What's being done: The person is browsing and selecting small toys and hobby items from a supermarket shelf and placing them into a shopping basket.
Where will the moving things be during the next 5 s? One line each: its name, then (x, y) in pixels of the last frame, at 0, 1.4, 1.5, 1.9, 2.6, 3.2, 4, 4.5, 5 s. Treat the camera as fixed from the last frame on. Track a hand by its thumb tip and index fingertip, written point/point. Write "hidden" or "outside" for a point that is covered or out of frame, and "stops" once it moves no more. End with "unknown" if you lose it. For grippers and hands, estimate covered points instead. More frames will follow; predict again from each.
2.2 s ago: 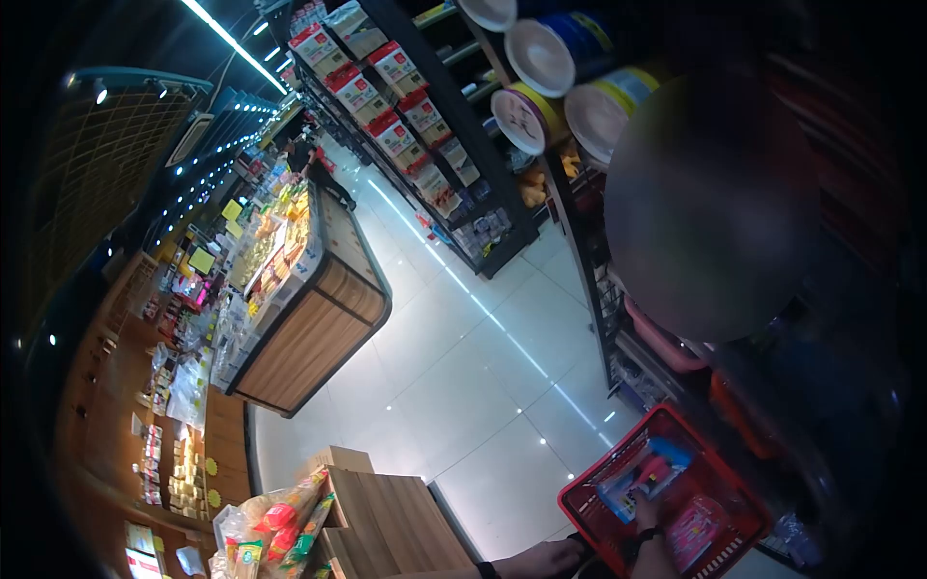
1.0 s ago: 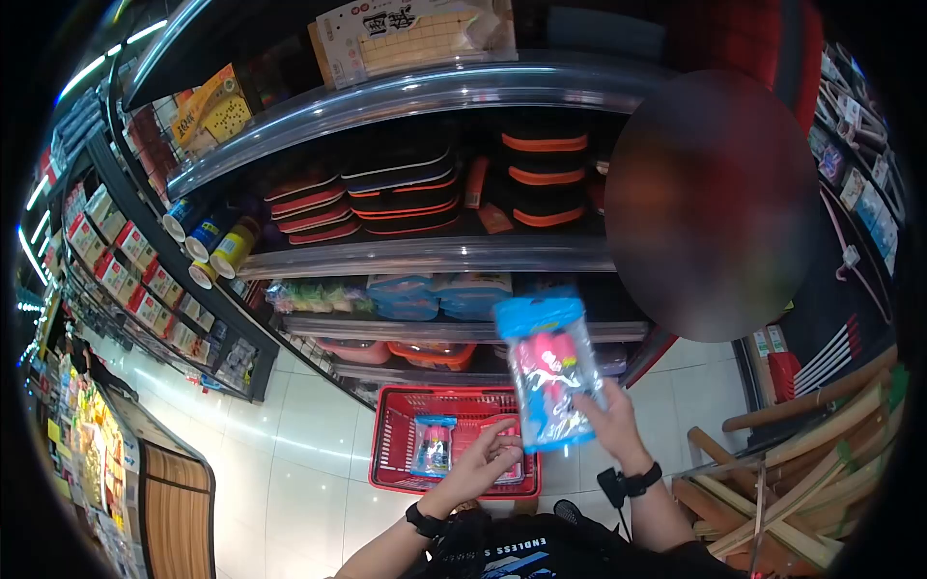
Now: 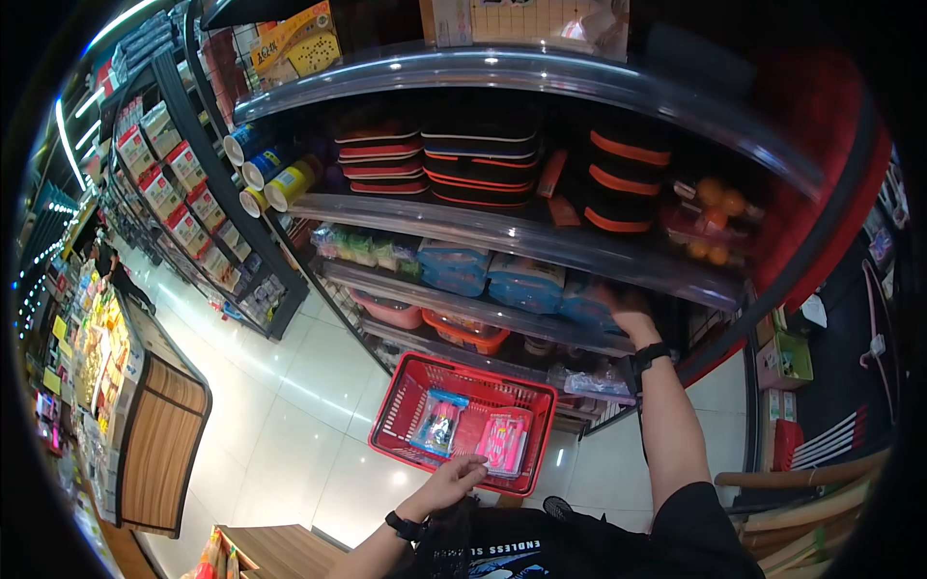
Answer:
blue-edged pouch with pink jump rope: (591, 304) (563, 302) (563, 302) (563, 302) (563, 302) hidden hidden hidden hidden
blue-edged pouch with pink jump rope: (439, 423) (439, 423) (440, 423) (439, 411) (479, 404) (623, 339) (597, 304) stops
left hand: (484, 468)/(486, 458) (422, 459)/(420, 447) (420, 461)/(419, 449) (413, 456)/(413, 447) (465, 436)/(470, 419) (551, 444)/(556, 407) (506, 449)/(508, 433) (508, 446)/(509, 434) (493, 452)/(492, 440)
right hand: (598, 281)/(616, 270) (449, 438)/(457, 439) (443, 437)/(448, 437) (442, 424)/(446, 426) (489, 438)/(502, 427) (645, 344)/(640, 339) (631, 272)/(633, 267) stops

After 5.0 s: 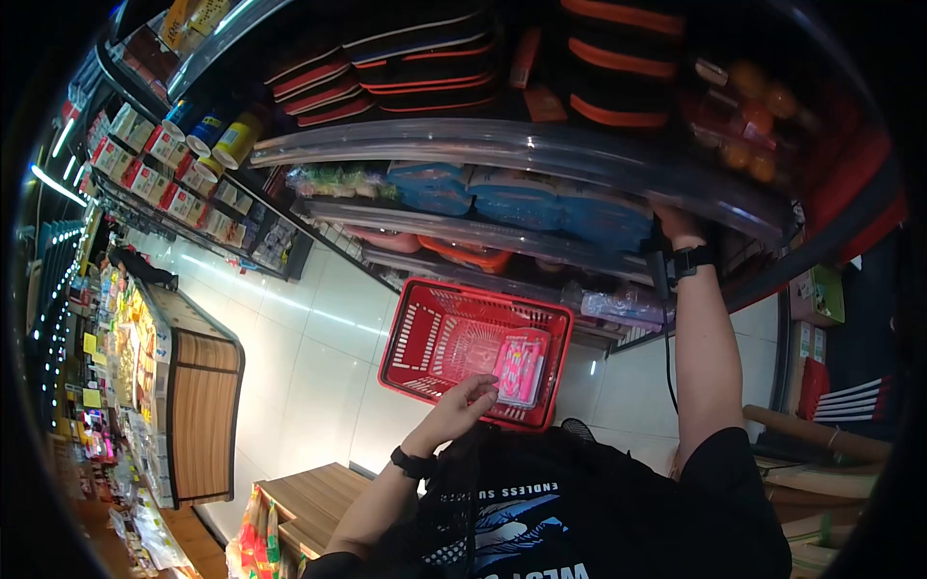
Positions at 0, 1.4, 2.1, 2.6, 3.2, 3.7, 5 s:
pink jump rope blister pack: (520, 366) (520, 366) (510, 357) (595, 357) (702, 273) (703, 243) (677, 244)
left hand: (493, 392)/(494, 377) (512, 373)/(496, 368) (483, 378)/(484, 359) (557, 384)/(563, 358) (682, 276)/(674, 265) (675, 231)/(670, 234) (624, 243)/(635, 196)
right hand: (647, 173)/(654, 161) (603, 429)/(604, 431) (569, 409)/(570, 401) (606, 439)/(614, 408) (701, 328)/(688, 318) (712, 264)/(706, 263) (679, 250)/(681, 230)

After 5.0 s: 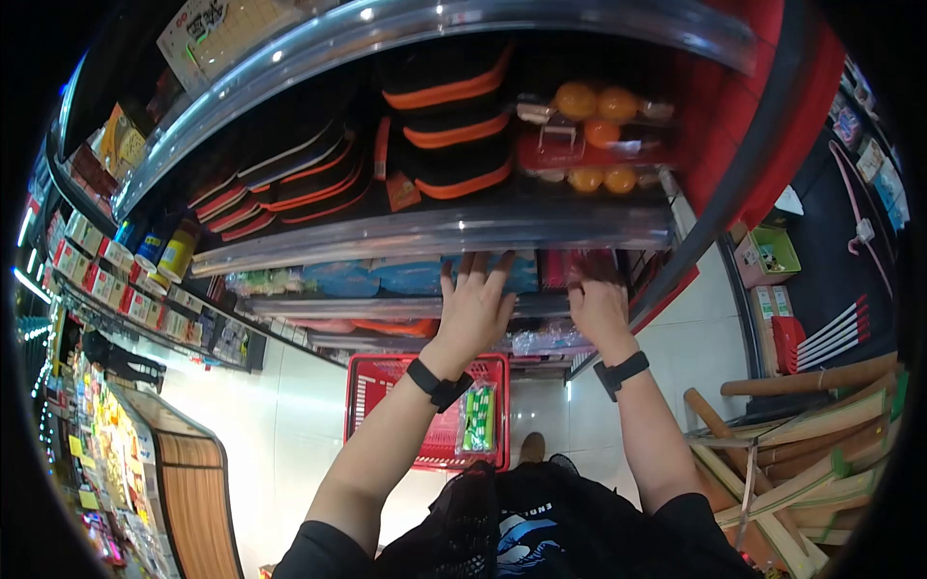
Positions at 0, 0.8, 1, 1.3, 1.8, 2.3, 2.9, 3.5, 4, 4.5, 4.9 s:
pink jump rope blister pack: (577, 269) (558, 263) stops
green beaded jump rope in clear bag: (478, 418) (478, 418) (478, 418) (484, 410) (453, 412) (505, 410) (591, 314) (593, 262) (586, 258) (588, 255) (600, 251)
left hand: (512, 287)/(511, 242) (468, 435)/(460, 427) (475, 432)/(465, 424) (480, 430)/(475, 428) (433, 441)/(439, 435) (470, 449)/(477, 440) (563, 352)/(570, 343) (493, 402)/(500, 393) (457, 419)/(462, 414) (453, 432)/(458, 430) (452, 440)/(456, 437)
right hand: (578, 274)/(577, 255) (540, 442)/(539, 436) (547, 457)/(547, 451) (547, 457)/(546, 453) (486, 444)/(492, 437) (512, 452)/(513, 430) (598, 370)/(594, 361) (600, 250)/(599, 256) (584, 268)/(606, 248) (577, 258)/(580, 234) (567, 322)/(567, 309)

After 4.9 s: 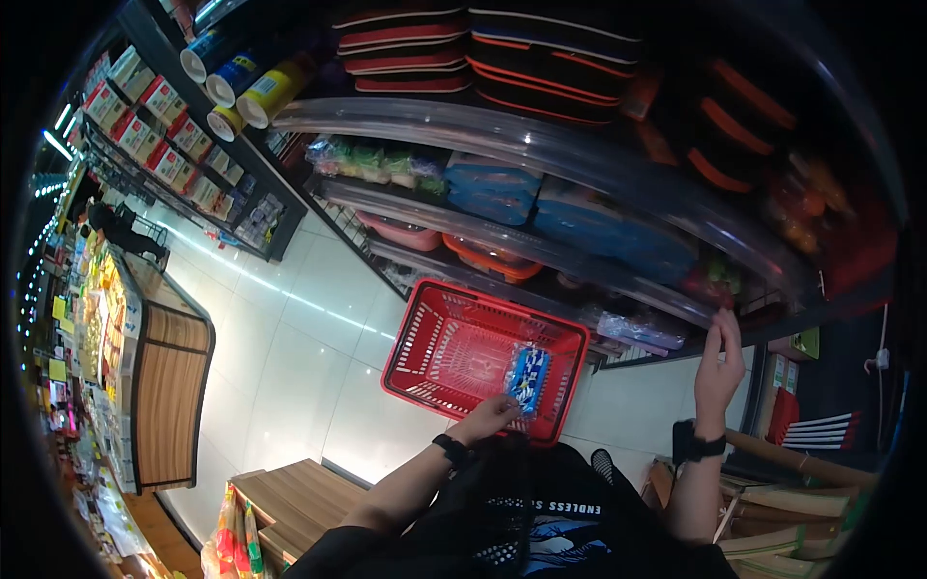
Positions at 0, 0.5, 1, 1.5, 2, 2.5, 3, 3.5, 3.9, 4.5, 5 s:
blue beaded jump rope in clear bag: (527, 378) (527, 378) (529, 372) (534, 365) (575, 383) (675, 355) (730, 312) (743, 289) (740, 285) stops
left hand: (519, 407)/(519, 404) (519, 394)/(513, 383) (518, 393)/(504, 387) (531, 399)/(525, 395) (548, 419)/(549, 402) (645, 400)/(647, 381) (652, 392)/(659, 365) (524, 400)/(522, 391) (534, 402)/(533, 392) (528, 405)/(523, 395) (511, 395)/(501, 384)
right hand: (715, 334)/(714, 322) (636, 418)/(634, 412) (625, 441)/(624, 437) (609, 421)/(607, 418) (574, 423)/(564, 410) (662, 420)/(680, 389) (747, 345)/(752, 323) (752, 270)/(758, 258) (731, 265)/(753, 250) (731, 268)/(744, 265) (663, 398)/(661, 391)

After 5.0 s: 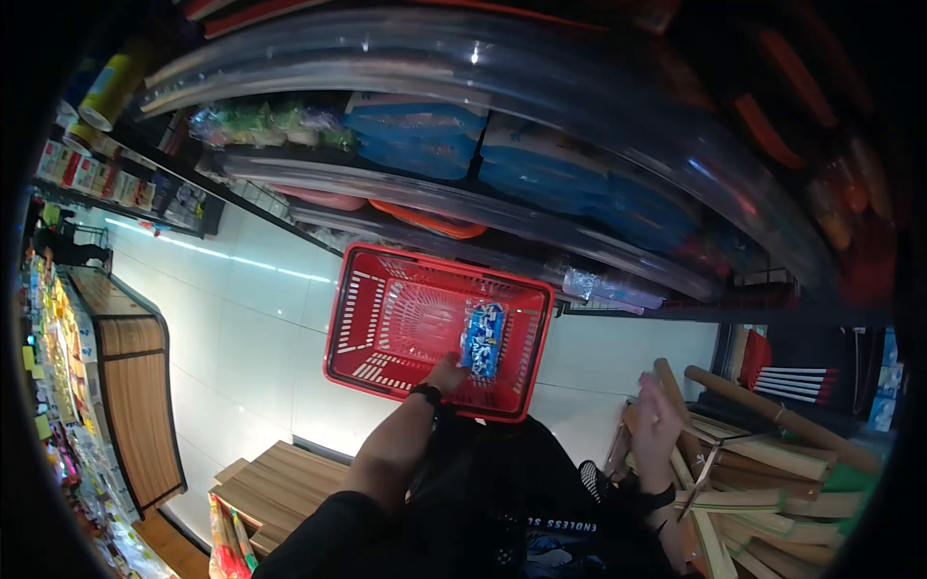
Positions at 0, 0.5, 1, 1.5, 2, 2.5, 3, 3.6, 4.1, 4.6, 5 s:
blue beaded jump rope in clear bag: (482, 340) (484, 334) (473, 358) (523, 396) (685, 383) (739, 290) (737, 256) (708, 246) (737, 248) stops
left hand: (469, 366)/(457, 352) (481, 360)/(473, 350) (453, 372)/(456, 363) (483, 419)/(488, 391) (630, 423)/(642, 386) (711, 364)/(704, 305) (571, 388)/(567, 353) (499, 390)/(495, 363) (471, 378)/(465, 365) (482, 352)/(467, 337) (500, 353)/(469, 337)
right hand: (646, 389)/(643, 378) (602, 412)/(600, 406) (561, 396)/(558, 388) (517, 422)/(517, 407) (670, 421)/(682, 384) (772, 294)/(767, 278) (765, 249)/(773, 238) (727, 232)/(748, 215) (675, 365)/(673, 349) (593, 412)/(589, 406) (604, 407)/(603, 402)

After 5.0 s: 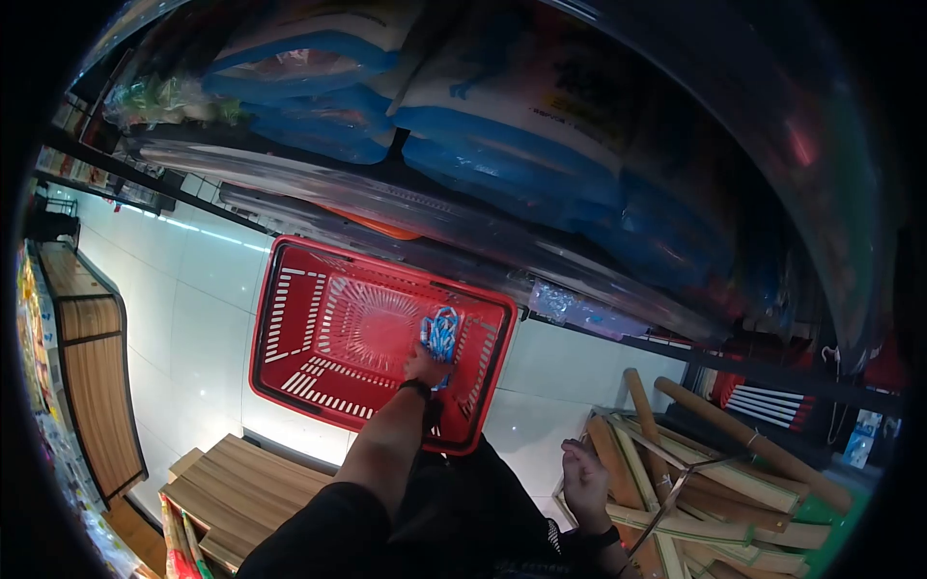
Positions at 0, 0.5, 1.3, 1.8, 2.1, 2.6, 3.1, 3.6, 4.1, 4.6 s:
light blue and white beaded jump rope: (440, 342) (444, 339) (443, 354) (482, 418) (535, 451) (730, 389) (746, 328) (741, 309) (752, 312) (753, 307)
left hand: (451, 366)/(418, 345) (447, 359)/(426, 344) (455, 371)/(452, 353) (506, 493)/(506, 438) (529, 518)/(556, 447) (765, 447)/(766, 358) (803, 306)/(784, 302) (802, 267)/(786, 252) (792, 262)/(778, 256) (805, 278)/(796, 259)
right hand: (566, 453)/(565, 446) (560, 455)/(558, 449) (540, 441)/(539, 433) (483, 476)/(490, 440) (544, 517)/(543, 477) (775, 431)/(748, 419) (818, 316)/(811, 294) (817, 276)/(813, 260) (804, 349)/(808, 329) (801, 343)/(801, 323)

